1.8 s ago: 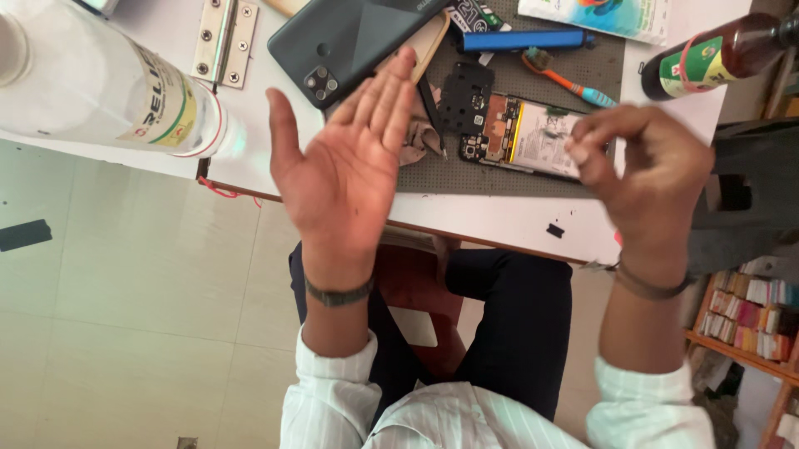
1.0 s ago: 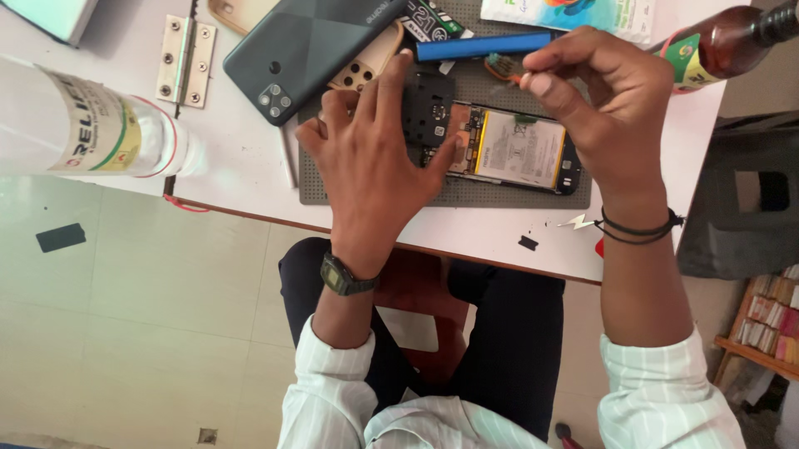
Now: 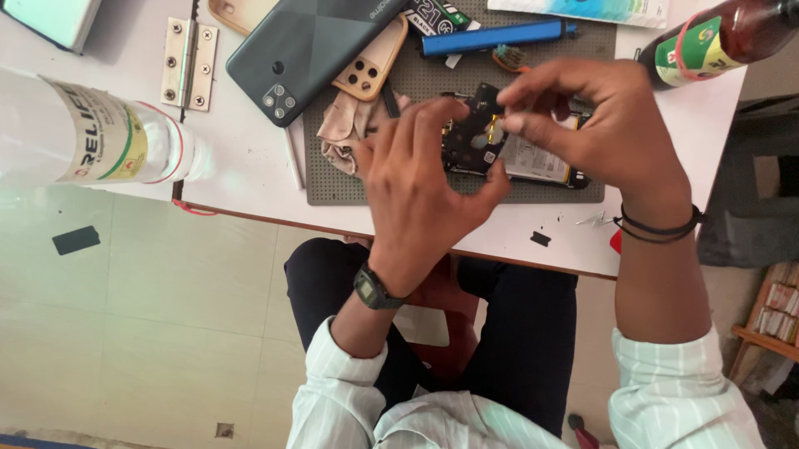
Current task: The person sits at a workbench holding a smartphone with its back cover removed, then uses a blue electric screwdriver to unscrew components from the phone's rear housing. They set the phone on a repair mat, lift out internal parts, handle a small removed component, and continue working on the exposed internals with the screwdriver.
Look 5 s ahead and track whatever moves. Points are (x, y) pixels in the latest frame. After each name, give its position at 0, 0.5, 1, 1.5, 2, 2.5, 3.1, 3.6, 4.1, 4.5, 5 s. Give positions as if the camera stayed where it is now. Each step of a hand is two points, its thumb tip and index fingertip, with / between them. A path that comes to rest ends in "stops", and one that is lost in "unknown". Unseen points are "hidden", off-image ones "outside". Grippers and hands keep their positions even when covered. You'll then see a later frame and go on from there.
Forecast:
black plastic motherboard cover: (474, 132) (464, 131) (465, 128) (478, 130) (475, 140) (471, 136) (476, 144) (467, 146) (465, 154) (449, 156) (458, 164)
small fingerprint sensor with flex cable: (483, 138) (477, 150) (510, 113) (494, 142) (496, 153) (482, 142) (485, 155) (480, 162) (476, 173) (472, 181) (468, 192)
left hand: (488, 161)/(455, 107) (478, 162)/(446, 125) (474, 158)/(441, 131) (485, 165)/(452, 141) (485, 162)/(452, 122) (478, 165)/(444, 127) (486, 167)/(458, 139) (472, 157)/(442, 140) (475, 156)/(448, 148) (466, 159)/(420, 149) (462, 166)/(431, 142)
right hand: (511, 121)/(512, 100) (495, 129)/(500, 109) (523, 113)/(525, 106) (513, 132)/(513, 120) (500, 137)/(499, 125) (502, 145)/(505, 84) (498, 146)/(502, 110) (495, 154)/(494, 115) (487, 154)/(494, 114) (489, 155)/(477, 124) (490, 159)/(473, 127)

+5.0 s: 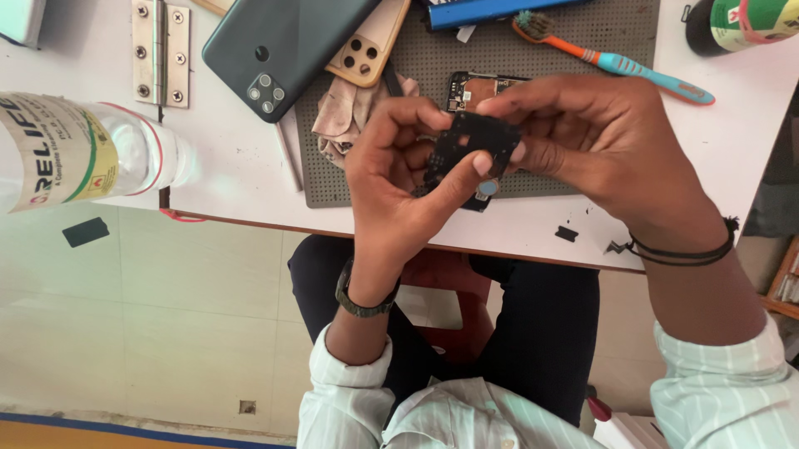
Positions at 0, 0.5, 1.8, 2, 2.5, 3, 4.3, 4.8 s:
black plastic motherboard cover: (474, 155) (477, 161) (474, 175) (471, 166) (484, 145) (470, 130) (482, 121) (482, 122)
small fingerprint sensor with flex cable: (487, 187) (493, 193) (501, 210) (503, 192) (509, 161) (486, 143) (493, 127) (494, 124)
left hand: (481, 158)/(443, 131) (477, 163)/(447, 128) (482, 178)/(446, 153) (481, 166)/(443, 150) (478, 156)/(452, 127) (469, 146)/(438, 133) (474, 144)/(445, 127) (475, 141)/(444, 119)
right hand: (512, 149)/(493, 111) (514, 154)/(500, 117) (523, 164)/(506, 132) (509, 166)/(500, 120) (505, 142)/(513, 85) (499, 150)/(501, 116) (503, 133)/(521, 108) (502, 138)/(506, 125)

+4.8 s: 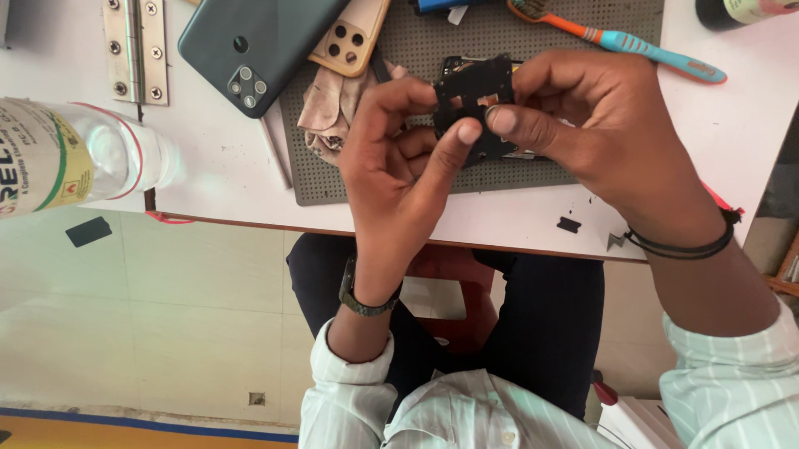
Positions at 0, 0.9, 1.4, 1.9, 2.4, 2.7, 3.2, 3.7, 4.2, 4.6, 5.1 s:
black plastic motherboard cover: (476, 109) (486, 111) (490, 118) (471, 127) (365, 121) (346, 158) (419, 167) (419, 167) (419, 167) hidden hidden
small fingerprint sensor with flex cable: (489, 110) (500, 120) (503, 124) (491, 116) (476, 108) (483, 110) (517, 121) (503, 118) (489, 114) (484, 106) (478, 97)
left hand: (469, 128)/(436, 106) (473, 119)/(462, 97) (509, 168)/(485, 71) (495, 180)/(447, 68) (428, 153)/(318, 60) (429, 185)/(334, 98) (479, 145)/(456, 134) (495, 140)/(490, 128) (461, 126)/(456, 100) (470, 120)/(487, 98) (483, 120)/(485, 104)
right hand: (498, 124)/(502, 110) (521, 124)/(508, 101) (514, 132)/(518, 117) (546, 66)/(535, 62) (492, 121)/(476, 92) (488, 127)/(495, 105) (523, 117)/(542, 120) (518, 124)/(534, 82) (506, 81)/(515, 79) (513, 74)/(523, 64) (507, 79)/(515, 73)

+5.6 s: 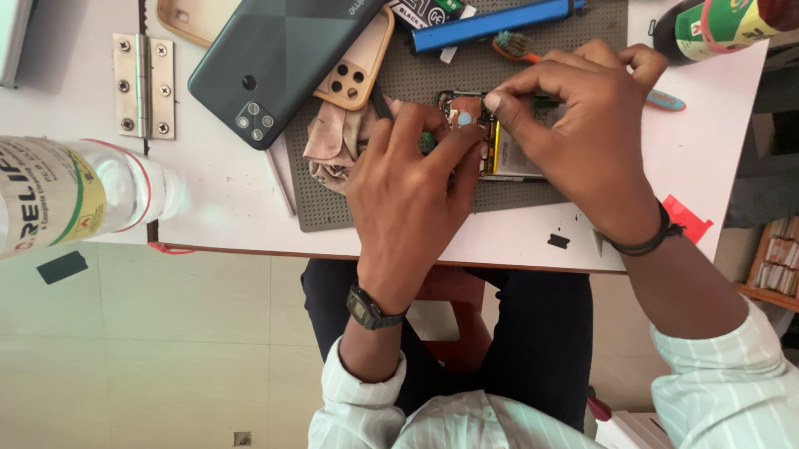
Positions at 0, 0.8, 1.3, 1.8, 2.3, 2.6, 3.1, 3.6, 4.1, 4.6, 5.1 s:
black plastic motherboard cover: (427, 195) (427, 195) (427, 195) (427, 195) (427, 195) (427, 195) (427, 195) (427, 195) (427, 195) (427, 195) (498, 139)
small fingerprint sensor with flex cable: (464, 120) (475, 133) (478, 126) (480, 128) (478, 122) (477, 120) (475, 124) (475, 124) (476, 137) stops
left hand: (476, 144)/(477, 133) (453, 140)/(445, 120) (466, 140)/(462, 130) (467, 140)/(466, 128) (468, 137)/(468, 124) (469, 137)/(470, 127) (469, 139)/(471, 126) (466, 140)/(470, 129) (442, 131)/(437, 115) (422, 213)/(389, 102) (532, 233)/(443, 97)
right hand: (495, 104)/(507, 104) (499, 109)/(507, 109) (494, 121)/(503, 116) (509, 111)/(510, 99) (515, 111)/(507, 107) (511, 114)/(501, 109) (521, 113)/(504, 111) (529, 107)/(500, 107) (499, 139)/(494, 130) (487, 171)/(494, 133) (531, 135)/(539, 118)

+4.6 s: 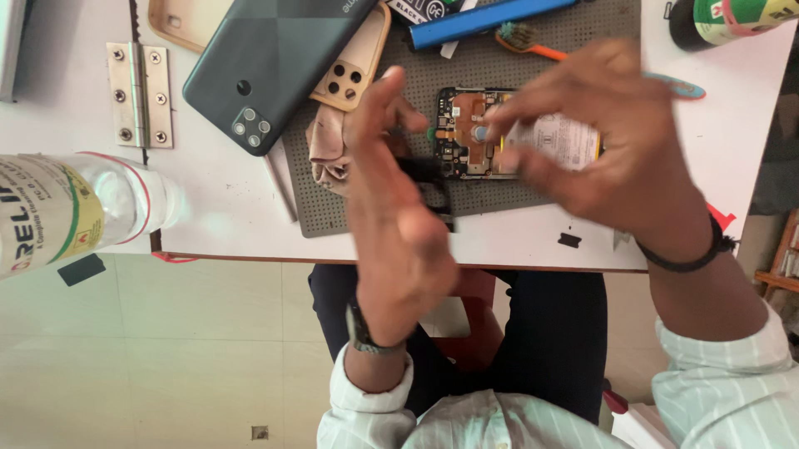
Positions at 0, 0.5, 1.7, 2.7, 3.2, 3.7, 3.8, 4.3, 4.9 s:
black plastic motherboard cover: (428, 187) (499, 141) (468, 135) (466, 132) (468, 134) (470, 133) (470, 133) (468, 131) (476, 118)
blue electric screwdriver: (492, 17) (492, 17) (492, 17) (492, 17) (492, 17) (492, 17) (492, 17) (492, 17) (473, 30)
left hand: (421, 223)/(388, 101) (541, 235)/(443, 97) (486, 182)/(459, 103) (465, 150)/(448, 100) (426, 145)/(442, 111) (454, 158)/(450, 126) (455, 159)/(450, 127) (460, 152)/(459, 117) (446, 157)/(465, 113)
right hand: (493, 171)/(499, 131) (540, 132)/(547, 112) (483, 172)/(477, 102) (482, 179)/(482, 98) (506, 147)/(484, 106) (491, 176)/(485, 107) (486, 174)/(485, 105) (484, 174)/(482, 104) (500, 47)/(485, 10)

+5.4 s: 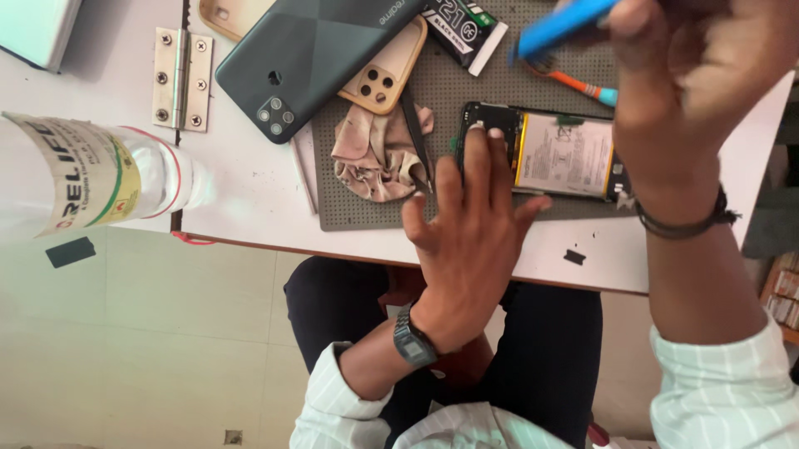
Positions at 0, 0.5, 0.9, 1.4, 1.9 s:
blue electric screwdriver: (572, 21) (549, 40) stops
right hand: (615, 41)/(633, 11) (553, 49)/(577, 19) (550, 62)/(573, 20) (537, 71)/(570, 28) (542, 73)/(568, 31)

